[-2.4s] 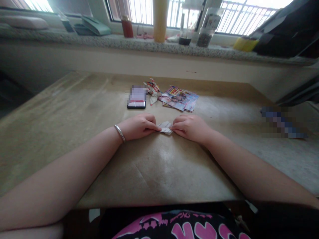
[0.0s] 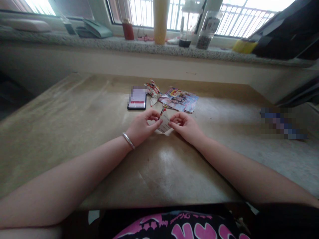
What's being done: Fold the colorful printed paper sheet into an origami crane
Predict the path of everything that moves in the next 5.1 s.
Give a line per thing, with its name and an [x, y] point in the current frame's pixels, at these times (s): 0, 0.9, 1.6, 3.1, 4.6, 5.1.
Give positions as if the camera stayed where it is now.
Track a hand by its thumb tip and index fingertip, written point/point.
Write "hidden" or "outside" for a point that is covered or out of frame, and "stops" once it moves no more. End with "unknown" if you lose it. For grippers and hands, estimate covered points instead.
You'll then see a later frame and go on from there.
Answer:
left hand: [163, 122]/[161, 119] [165, 118]/[160, 117] [166, 119]/[166, 112] [167, 125]/[162, 118] [162, 122]/[160, 123] [162, 119]/[162, 115]
right hand: [167, 124]/[170, 121] [170, 123]/[167, 121] [168, 121]/[169, 116] [171, 113]/[174, 118] stops

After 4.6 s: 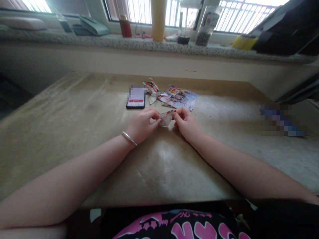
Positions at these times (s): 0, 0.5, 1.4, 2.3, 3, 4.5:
folded printed origami paper: [166, 119] [165, 119] [164, 124] [166, 124] [166, 126] [168, 133]
left hand: [161, 120]/[159, 122] [161, 117]/[161, 114] [165, 119]/[167, 117] [166, 122]/[168, 123] [161, 124]/[167, 117] [165, 130]/[165, 130]
right hand: [170, 112]/[175, 117] [169, 112]/[172, 114] [166, 116]/[166, 116] [169, 113]/[174, 118] [170, 115]/[172, 118] [166, 133]/[168, 125]

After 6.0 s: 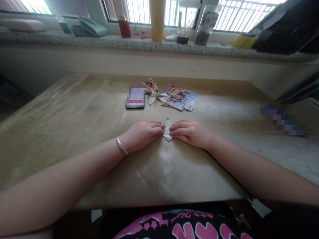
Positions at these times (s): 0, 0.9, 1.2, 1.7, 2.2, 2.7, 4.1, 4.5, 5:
folded printed origami paper: [167, 130] [166, 123] [166, 123] [167, 122] [166, 127] stops
left hand: [163, 135]/[165, 134] [158, 136]/[164, 126] [158, 133]/[163, 127] [157, 130]/[162, 128] [157, 130]/[163, 127] [160, 127]/[161, 128] [159, 128]/[159, 128] [154, 128]/[153, 130] [154, 126]/[154, 128]
right hand: [174, 136]/[170, 136] [175, 129]/[169, 130] [176, 130]/[170, 130] [175, 129]/[171, 128] [171, 132]/[168, 130] [171, 130]/[167, 129] [168, 130]/[171, 132] [174, 131]/[176, 132] [175, 127]/[176, 129]

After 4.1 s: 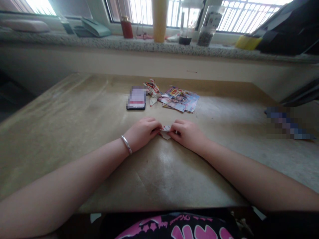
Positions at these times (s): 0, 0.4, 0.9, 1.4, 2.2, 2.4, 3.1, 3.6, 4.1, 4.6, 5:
left hand: [160, 131]/[160, 131] [155, 130]/[154, 132] [155, 129]/[155, 130] [161, 131]/[161, 131] [160, 127]/[160, 126] [160, 128]/[162, 129] [155, 133]/[160, 135] [154, 130]/[157, 133] [158, 130]/[162, 127] [160, 134]/[166, 126] [161, 130]/[166, 124]
right hand: [170, 133]/[172, 135] [176, 134]/[178, 135] [177, 130]/[178, 132] [177, 128]/[179, 132] [172, 128]/[171, 127] [172, 129]/[171, 130] [177, 132]/[175, 134] [180, 130]/[177, 131] [173, 133]/[170, 128] [169, 134]/[164, 127] [168, 133]/[163, 118]

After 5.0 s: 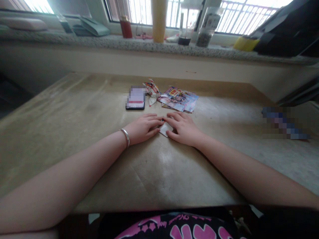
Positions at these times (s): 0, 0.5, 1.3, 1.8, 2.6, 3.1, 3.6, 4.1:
left hand: [159, 129]/[164, 124] [162, 128]/[161, 125] [163, 130]/[162, 122] [162, 133]/[165, 123] [163, 131]/[162, 127] [161, 128]/[163, 127] [160, 129]/[165, 131] [161, 132]/[163, 133]
right hand: [166, 132]/[162, 118] [168, 126]/[166, 121] [169, 129]/[168, 122] [168, 129]/[168, 122] [168, 130]/[172, 128] [169, 128]/[170, 128] [173, 130]/[166, 132] [175, 131]/[169, 132]

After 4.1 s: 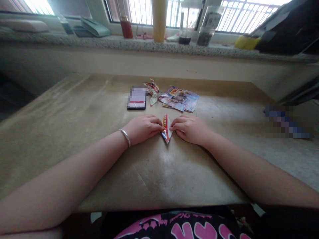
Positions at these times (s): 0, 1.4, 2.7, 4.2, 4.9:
left hand: [162, 131]/[164, 132] [160, 131]/[164, 128] [161, 130]/[163, 126] [157, 126]/[162, 127] [160, 131]/[166, 130]
right hand: [177, 130]/[170, 132] [172, 134]/[167, 123] [170, 136]/[169, 125] [174, 130]/[170, 132] [174, 127]/[173, 122]

